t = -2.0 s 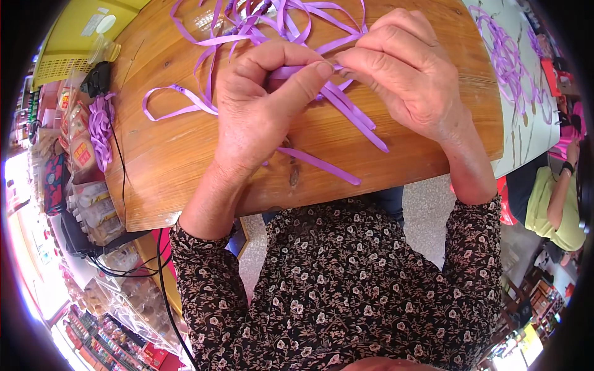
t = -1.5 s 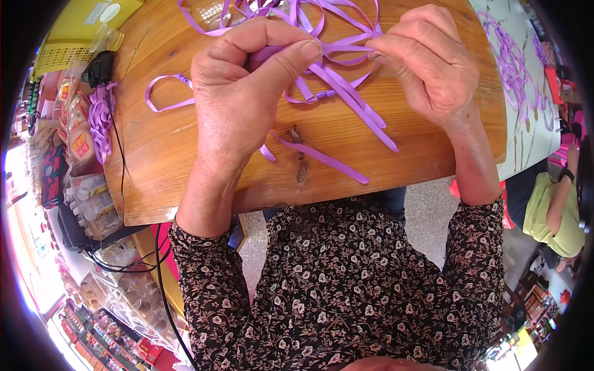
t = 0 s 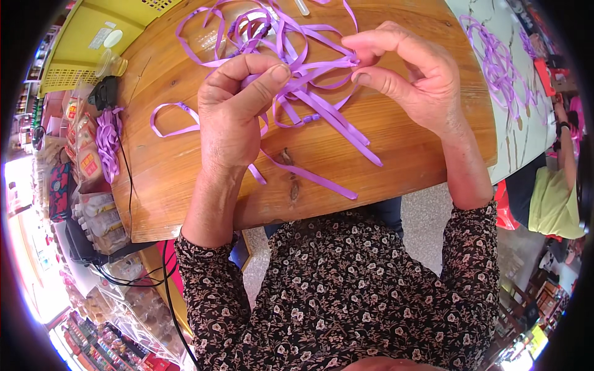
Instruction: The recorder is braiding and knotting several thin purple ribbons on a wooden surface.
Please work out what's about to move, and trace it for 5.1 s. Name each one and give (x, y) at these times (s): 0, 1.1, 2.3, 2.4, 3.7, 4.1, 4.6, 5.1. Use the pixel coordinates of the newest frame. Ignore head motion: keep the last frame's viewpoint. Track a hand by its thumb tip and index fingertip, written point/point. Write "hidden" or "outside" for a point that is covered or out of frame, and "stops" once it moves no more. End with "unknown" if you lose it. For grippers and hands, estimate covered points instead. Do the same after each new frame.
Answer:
thin purple ribbon with clasp: (320, 67) (332, 85) (336, 87) (337, 88) (331, 81) (336, 96) (326, 91) (330, 97)
left hand: (283, 69)/(282, 69) (329, 88)/(327, 73) (332, 92)/(332, 81) (333, 93)/(331, 81) (335, 90)/(333, 77) (327, 91)/(334, 88) (309, 89)/(313, 91) (320, 96)/(325, 96)
right hand: (359, 77)/(351, 46) (352, 88)/(341, 69) (354, 79)/(338, 69) (352, 81)/(336, 69) (360, 80)/(341, 44) (342, 100)/(331, 73) (355, 99)/(347, 72) (352, 102)/(353, 82)

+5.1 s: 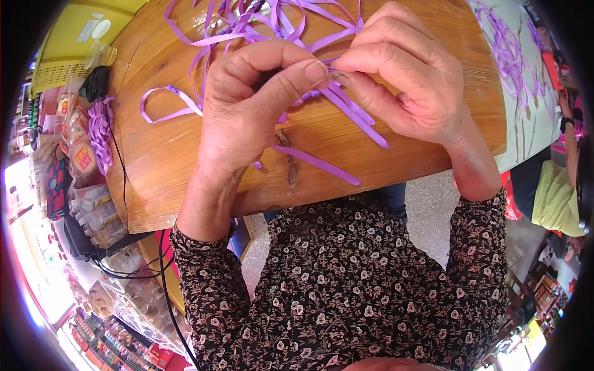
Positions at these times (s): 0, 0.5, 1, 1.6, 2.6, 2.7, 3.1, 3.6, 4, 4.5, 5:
thin purple ribbon with clasp: (332, 70) (320, 43) (236, 103) (235, 73) (290, 58) (302, 50) (266, 41) (329, 43) (299, 53) (361, 63) (360, 61)
left hand: (320, 71)/(326, 70) (292, 44)/(310, 61) (67, 61)/(93, 38) (111, 89)/(104, 83) (286, 80)/(275, 39) (279, 56)/(256, 2) (374, 52)/(386, 32) (294, 43)/(292, 26) (362, 72)/(365, 64) (343, 57)/(342, 49) (339, 58)/(337, 52)
right hand: (358, 77)/(359, 53) (328, 89)/(313, 36) (331, 134)/(308, 116) (401, 55)/(380, 34) (359, 64)/(352, 52) (360, 66)/(348, 50) (374, 75)/(371, 57) (395, 54)/(385, 41) (385, 61)/(383, 46) (417, 58)/(402, 34) (382, 81)/(366, 62)

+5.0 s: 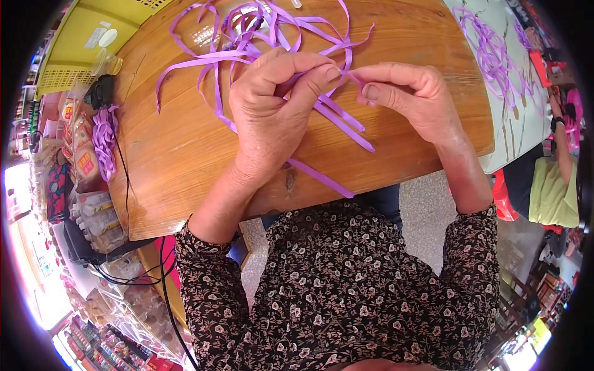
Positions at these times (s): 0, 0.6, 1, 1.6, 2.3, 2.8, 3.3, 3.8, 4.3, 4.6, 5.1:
thin purple ribbon with clasp: (347, 73) (352, 71) (337, 59) (334, 62) (335, 64) (329, 68) (311, 59) (311, 62) (313, 55) (325, 48) (322, 56)
left hand: (329, 71)/(327, 65) (339, 73)/(338, 66) (343, 76)/(339, 60) (339, 75)/(337, 68) (330, 70)/(334, 67) (331, 66)/(331, 64) (310, 58)/(316, 58) (310, 58)/(314, 60) (311, 55)/(314, 58) (308, 52)/(315, 55) (309, 57)/(321, 58)
right hand: (368, 91)/(354, 74) (372, 90)/(352, 77) (356, 79)/(338, 56) (349, 79)/(344, 59) (347, 84)/(336, 61) (356, 79)/(342, 50) (334, 56)/(318, 31) (337, 69)/(320, 39) (331, 59)/(328, 40) (342, 53)/(333, 43) (341, 48)/(332, 37)

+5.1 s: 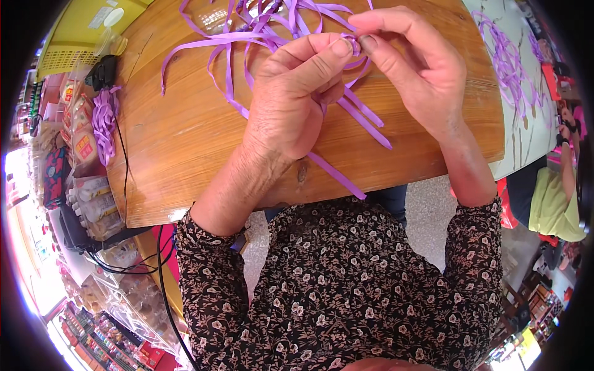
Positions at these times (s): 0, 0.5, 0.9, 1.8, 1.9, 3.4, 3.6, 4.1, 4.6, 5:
thin purple ribbon with clasp: (353, 44) (366, 44) (367, 45) (366, 69) (371, 70) (373, 74) (387, 82) (369, 38) (321, 60) (317, 74)
left hand: (338, 44)/(350, 46) (351, 50)/(361, 49) (361, 60)/(360, 47) (358, 62)/(358, 59) (359, 64)/(358, 62) (358, 65)/(355, 64) (369, 74)/(366, 74) (322, 55)/(322, 46) (307, 71)/(312, 57) (317, 94)/(318, 81)
right hand: (375, 38)/(367, 25) (386, 60)/(390, 53) (389, 48)/(382, 34) (379, 67)/(378, 52) (386, 74)/(386, 57) (390, 87)/(390, 74) (407, 90)/(412, 84) (531, 49)/(522, 36) (404, 70)/(397, 19) (346, 92)/(331, 70)

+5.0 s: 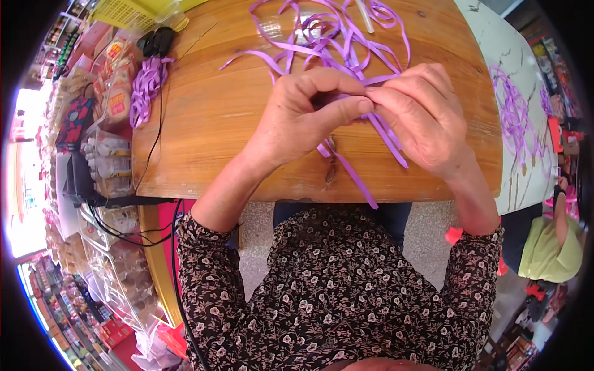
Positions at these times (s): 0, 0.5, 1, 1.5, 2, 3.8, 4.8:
thin purple ribbon with clasp: (368, 93) (379, 67) (366, 64) (340, 52) (350, 133) (327, 98) (334, 93)
left hand: (365, 106)/(366, 98) (241, 81)/(239, 76) (169, 97)/(167, 92) (149, 85)/(155, 76) (260, 83)/(264, 71) (315, 108)/(319, 102) (323, 104)/(322, 94)
right hand: (384, 111)/(380, 91) (515, 112)/(516, 105) (552, 129)/(552, 121) (547, 110)/(544, 92) (475, 72)/(469, 56) (343, 115)/(330, 89) (349, 106)/(340, 80)

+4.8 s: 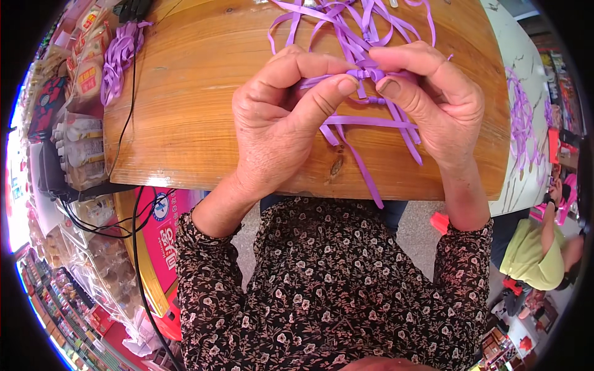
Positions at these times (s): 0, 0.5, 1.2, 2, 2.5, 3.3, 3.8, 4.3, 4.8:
thin purple ribbon with clasp: (364, 73) (364, 79) (372, 90) (383, 113) (378, 93) (387, 122) (383, 107) (362, 117) (474, 95)
left hand: (348, 85)/(347, 72) (352, 88)/(350, 78) (360, 97)/(361, 88) (377, 122)/(373, 118) (357, 98)/(359, 93) (373, 126)/(374, 111) (364, 112)/(360, 101) (348, 119)/(358, 107) (358, 103)/(319, 32)
right hand: (380, 92)/(375, 57) (381, 91)/(382, 72) (386, 98)/(387, 74) (382, 123)/(394, 97) (382, 105)/(385, 56) (387, 127)/(395, 110) (383, 126)/(387, 83) (376, 123)/(372, 116) (483, 116)/(480, 103)

